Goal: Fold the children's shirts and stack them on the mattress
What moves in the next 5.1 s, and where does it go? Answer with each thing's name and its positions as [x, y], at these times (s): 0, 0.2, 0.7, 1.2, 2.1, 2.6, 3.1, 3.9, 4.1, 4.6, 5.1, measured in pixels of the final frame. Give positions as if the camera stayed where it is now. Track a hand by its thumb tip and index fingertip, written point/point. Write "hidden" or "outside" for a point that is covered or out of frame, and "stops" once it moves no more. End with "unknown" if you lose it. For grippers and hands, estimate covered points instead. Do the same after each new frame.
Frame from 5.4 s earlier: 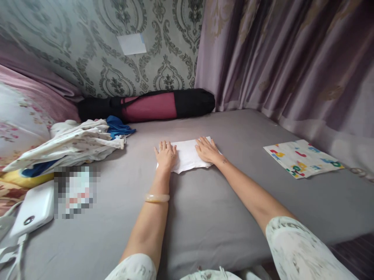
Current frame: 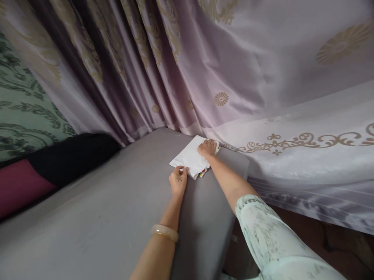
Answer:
plain white folded shirt: [194, 156] [194, 156] [193, 158] [190, 158] [171, 179] stops
left hand: [187, 168]/[185, 168] [186, 168]/[185, 168] [183, 168]/[182, 168] [178, 167]/[179, 167] [162, 176]/[160, 178] [131, 197]/[128, 200] [96, 218]/[93, 223] unknown
right hand: [202, 144]/[206, 141] [201, 144]/[205, 140] [193, 143]/[193, 141] [182, 156]/[182, 151] [189, 151]/[192, 144] [197, 152]/[203, 149] [144, 178]/[143, 178] [99, 219]/[103, 218] [100, 218]/[103, 218] [100, 219]/[103, 219] [99, 219]/[99, 221]

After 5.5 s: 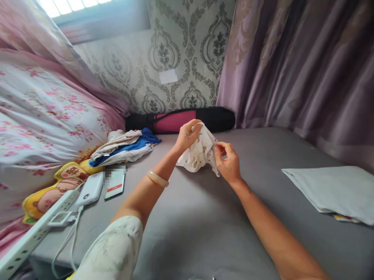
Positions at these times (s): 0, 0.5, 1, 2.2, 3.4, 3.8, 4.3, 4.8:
cream printed long-sleeve baby shirt: [199, 151] [206, 157] [223, 155] [223, 171] [201, 149] [206, 136] [207, 144] [204, 139]
left hand: [201, 125]/[203, 126] [203, 144]/[204, 145] [204, 169]/[201, 155] [208, 171]/[207, 172] [169, 118]/[169, 120] [174, 119]/[174, 121] [178, 119]/[178, 119] [178, 119]/[178, 122]
right hand: [216, 149]/[215, 145] [227, 143]/[227, 145] [247, 140]/[247, 141] [244, 162]/[244, 165] [235, 119]/[234, 122] [237, 111]/[234, 113] [236, 114]/[234, 118] [234, 113]/[233, 119]

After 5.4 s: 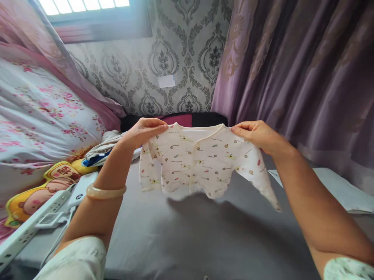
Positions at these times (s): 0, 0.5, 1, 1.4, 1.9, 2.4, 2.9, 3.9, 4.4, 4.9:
cream printed long-sleeve baby shirt: [195, 159] [193, 180] [194, 180] [194, 174] [195, 176] [195, 173] [193, 169] stops
left hand: [169, 128]/[169, 130] [177, 154]/[178, 156] [179, 153]/[179, 154] [180, 150]/[179, 151] [182, 150]/[181, 152] [183, 149]/[182, 148] [210, 158]/[213, 156] [221, 162]/[216, 153] stops
right hand: [230, 129]/[229, 134] [213, 154]/[212, 156] [211, 155]/[212, 156] [210, 151]/[211, 151] [205, 149]/[206, 151] [212, 146]/[211, 146] [236, 174]/[240, 176] [247, 160]/[247, 158] [225, 156]/[223, 153] [223, 161]/[226, 157]

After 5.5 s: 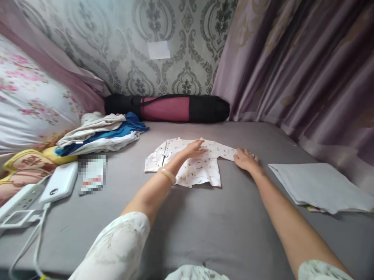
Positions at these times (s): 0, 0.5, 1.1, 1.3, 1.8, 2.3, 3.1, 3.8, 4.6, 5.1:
left hand: [207, 150]/[205, 142] [167, 165]/[168, 158] [155, 175]/[158, 168] [155, 172]/[157, 171] [151, 163]/[152, 166] unknown
right hand: [235, 154]/[236, 149] [196, 147]/[200, 141] [185, 146]/[182, 146] [175, 148]/[173, 147] [168, 145]/[171, 140] [167, 146]/[170, 140] [166, 146]/[170, 141] [167, 146]/[170, 140] [218, 180]/[216, 173] [219, 183]/[218, 182]

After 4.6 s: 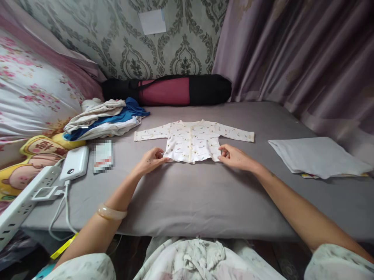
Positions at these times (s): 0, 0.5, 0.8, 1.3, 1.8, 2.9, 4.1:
left hand: [170, 158]/[165, 154] [169, 155]/[169, 155] [171, 153]/[169, 149] [164, 155]/[165, 148] [163, 158]/[166, 155] [169, 140]/[169, 138] [188, 160]/[187, 161]
right hand: [220, 156]/[218, 150] [221, 158]/[220, 158] [223, 157]/[217, 153] [226, 153]/[221, 157] [232, 158]/[225, 162] [218, 138]/[219, 137] [196, 155]/[197, 158]

